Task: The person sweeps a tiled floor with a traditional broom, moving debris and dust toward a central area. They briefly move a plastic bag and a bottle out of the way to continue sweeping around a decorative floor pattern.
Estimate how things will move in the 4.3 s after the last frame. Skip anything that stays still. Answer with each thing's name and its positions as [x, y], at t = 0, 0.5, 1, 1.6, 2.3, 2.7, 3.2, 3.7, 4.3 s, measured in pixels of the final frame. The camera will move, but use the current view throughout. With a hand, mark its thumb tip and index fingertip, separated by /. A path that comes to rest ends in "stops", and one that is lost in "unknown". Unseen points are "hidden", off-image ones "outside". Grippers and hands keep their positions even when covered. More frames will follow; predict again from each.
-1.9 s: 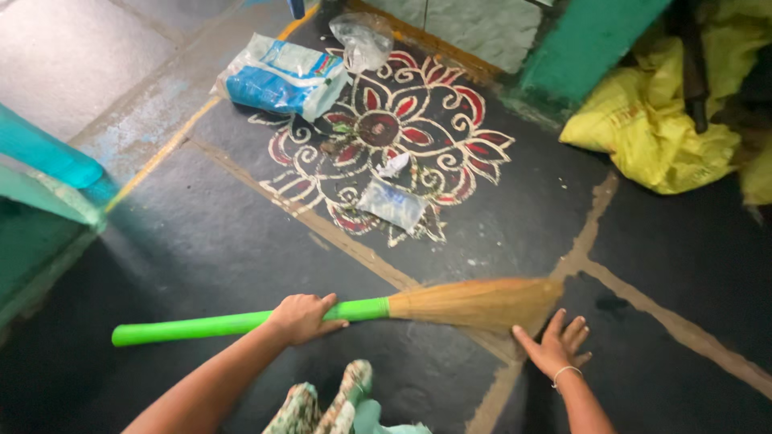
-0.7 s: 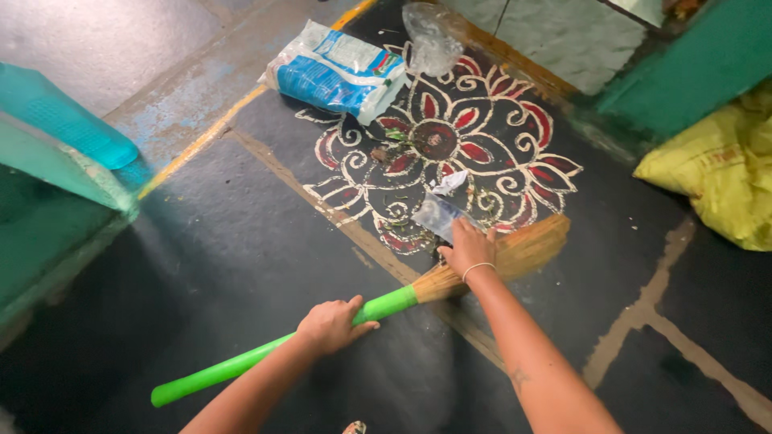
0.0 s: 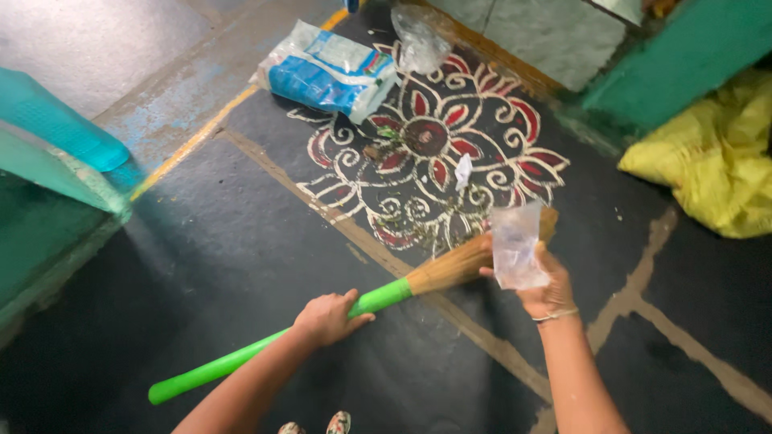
grass broom with green handle: [368, 303] [363, 308] [390, 338] [348, 220] [364, 219] [472, 320] [449, 242] [471, 252] [458, 294]
small clear plastic packet: [517, 246] [576, 361] hidden hidden hidden hidden hidden outside hidden
left hand: [372, 319]/[354, 299] [372, 323]/[352, 299] [389, 359]/[368, 334] [354, 234]/[328, 230] [374, 233]/[344, 231] [492, 341]/[468, 306] [460, 253]/[427, 241] [490, 260]/[458, 252] [482, 311]/[458, 279]
right hand: [533, 247]/[511, 233] [588, 328]/[568, 339] [567, 387]/[603, 350] [535, 389]/[603, 348] [530, 392]/[599, 351] [532, 395]/[581, 356] [534, 388]/[605, 350] [538, 393]/[606, 349] [533, 387]/[601, 345]

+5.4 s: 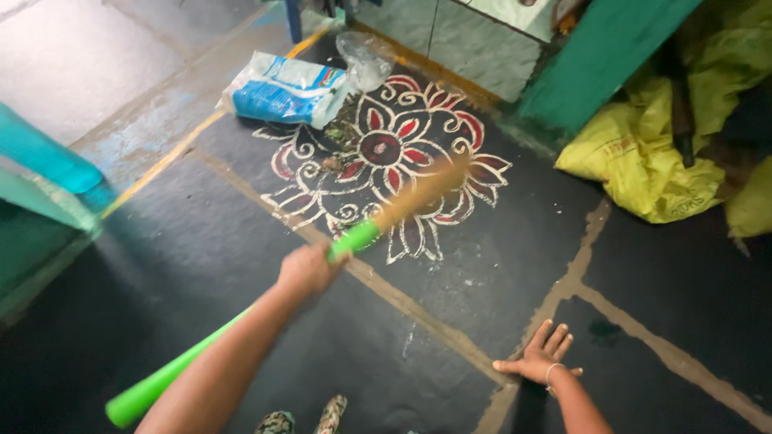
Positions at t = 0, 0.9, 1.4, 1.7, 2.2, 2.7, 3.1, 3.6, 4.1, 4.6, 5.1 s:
grass broom with green handle: [320, 259] [367, 230] [367, 233] [342, 269] [302, 277] [248, 257] [215, 272] [333, 216] [450, 124] [460, 244] [395, 238]
left hand: [350, 256]/[326, 257] [377, 234]/[353, 241] [387, 232]/[361, 240] [354, 276]/[330, 267] [315, 285]/[291, 275] [267, 262]/[242, 258] [251, 268]/[226, 265] [327, 215]/[335, 223] [234, 207]/[225, 208] [247, 264]/[240, 261] [284, 340]/[252, 324]
right hand: [493, 367]/[551, 323] [490, 367]/[548, 321] [491, 365]/[549, 318] [493, 364]/[550, 318] [497, 369]/[549, 320] [491, 325]/[512, 299] [471, 282]/[485, 251] [316, 214]/[318, 208] [443, 149]/[463, 130] [458, 266]/[447, 248] [397, 249]/[393, 233]

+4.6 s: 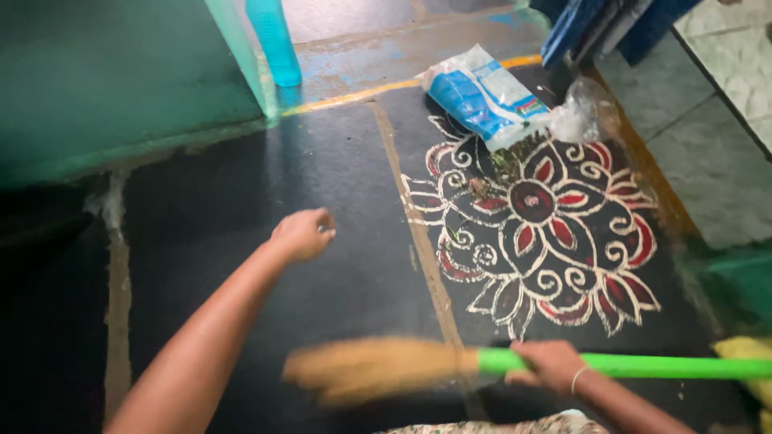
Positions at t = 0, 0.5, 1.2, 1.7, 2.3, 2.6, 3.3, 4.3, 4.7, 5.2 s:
grass broom with green handle: [531, 362] [468, 307] [335, 269] [312, 238] [411, 225] [430, 270] [505, 360] [479, 267] [411, 215] [413, 176]
left hand: [332, 235]/[329, 228] [319, 312]/[307, 279] [326, 309]/[308, 260] [322, 309]/[311, 266] [313, 310]/[298, 253] [307, 272]/[302, 258] [332, 189]/[324, 189] [376, 139]/[380, 140] [426, 123]/[433, 117] [289, 169]/[285, 166]
right hand: [512, 380]/[515, 354] [461, 318]/[471, 299] [314, 275]/[328, 259] [302, 244]/[312, 225] [407, 224]/[425, 232] [426, 285]/[450, 281] [516, 380]/[532, 356] [472, 271]/[498, 263] [404, 221]/[431, 221] [409, 189]/[429, 204]

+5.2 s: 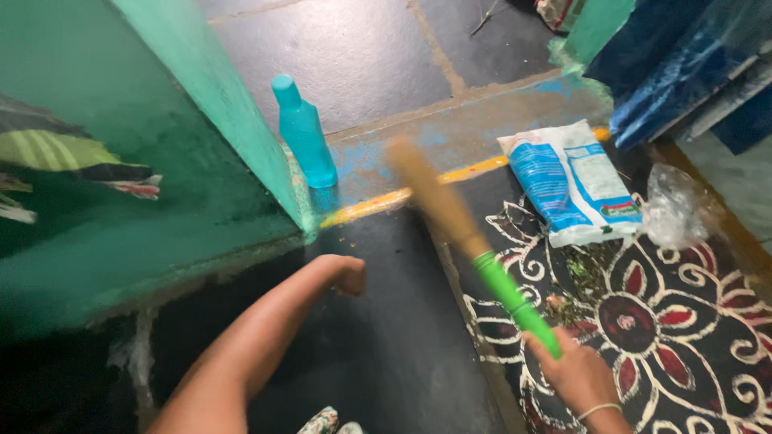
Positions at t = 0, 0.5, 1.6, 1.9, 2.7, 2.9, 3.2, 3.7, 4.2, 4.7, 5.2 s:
grass broom with green handle: [525, 313] [503, 301] [451, 257] [453, 286] [530, 344] [488, 285] [485, 266] [477, 390] [483, 262] [453, 224] [463, 382]
blue and white plastic bag: [572, 183] [572, 183] [572, 183] [572, 183] [572, 183] [572, 183] [572, 183] [572, 183] [578, 152] [443, 32] [403, 19]
crumpled clear plastic bag: [675, 209] [675, 209] [675, 209] [675, 209] [675, 209] [675, 209] [675, 209] [675, 209] [713, 185] [691, 172] [691, 172]
teal water bottle: [305, 135] [277, 113] [251, 246] [209, 261] [260, 271] stops
pile of leafy debris: [581, 280] [581, 280] [581, 280] [581, 280] [581, 280] [581, 280] [581, 280] [581, 280] [513, 193] [456, 121] [440, 132]
left hand: [357, 295]/[350, 287] [315, 122]/[249, 123] [274, 258]/[226, 215] [239, 270]/[164, 248] [427, 320]/[414, 312] [485, 281]/[477, 275] [502, 288]/[491, 252] [495, 414]/[479, 380] [508, 272]/[481, 261] [476, 213]/[451, 204] [492, 401]/[473, 373]
right hand: [528, 340]/[551, 350] [517, 335]/[523, 316] [442, 274]/[470, 282] [443, 294]/[472, 299] [523, 352]/[545, 352] [492, 311]/[486, 310] [611, 356]/[609, 348] outside outside outside outside

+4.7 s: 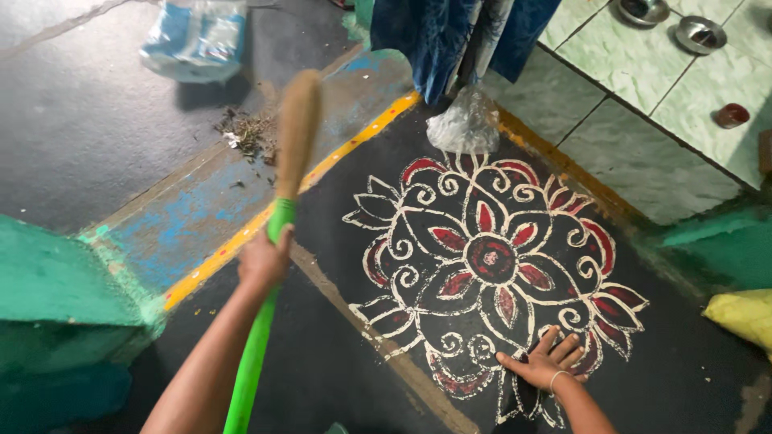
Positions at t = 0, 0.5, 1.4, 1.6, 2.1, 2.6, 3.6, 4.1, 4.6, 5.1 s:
grass broom with green handle: [274, 247] [331, 403] [373, 421] [308, 327] [343, 353] [422, 334] [425, 291] [380, 237] [406, 266] [438, 296]
blue and white plastic bag: [197, 40] [153, 35] stops
crumpled clear plastic bag: [464, 124] [464, 124] [464, 124] [464, 124] [464, 124] [464, 124] [405, 82] [395, 71] [346, 28] [335, 32]
left hand: [290, 228]/[267, 226] [361, 407]/[339, 388] outside/[383, 412] [333, 330]/[306, 321] [371, 355]/[345, 342] [473, 338]/[440, 319] [463, 286]/[432, 283] [422, 223]/[392, 219] [437, 250]/[410, 247] [478, 291]/[452, 285]
right hand: [498, 356]/[558, 328] [498, 365]/[554, 332] [625, 340]/[635, 331] [605, 353]/[613, 346] [516, 367]/[566, 329] [477, 352]/[548, 303] stops

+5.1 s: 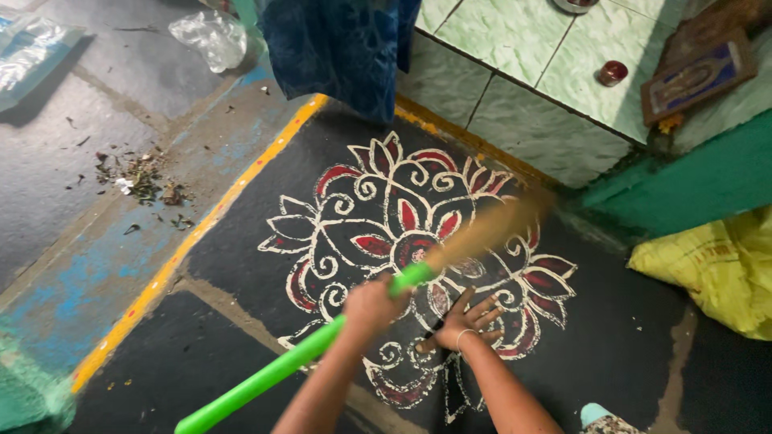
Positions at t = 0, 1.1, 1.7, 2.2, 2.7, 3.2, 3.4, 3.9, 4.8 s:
grass broom with green handle: [374, 301] [265, 289] [347, 328] [337, 365] [322, 375] [365, 431] [322, 404] [325, 405] [345, 361]
left hand: [410, 291]/[387, 288] [282, 276]/[260, 288] [374, 318]/[348, 314] [362, 358]/[340, 351] [351, 373]/[329, 362] outside/[380, 410] [353, 404]/[327, 390] [357, 395]/[335, 379] [196, 299]/[163, 289]
right hand: [418, 349]/[476, 288] [424, 350]/[480, 289] [427, 351]/[483, 290] [533, 284]/[527, 289] [591, 268]/[584, 305] [572, 273]/[561, 304] [573, 275]/[563, 305] [496, 297]/[499, 324] [319, 357]/[355, 337]

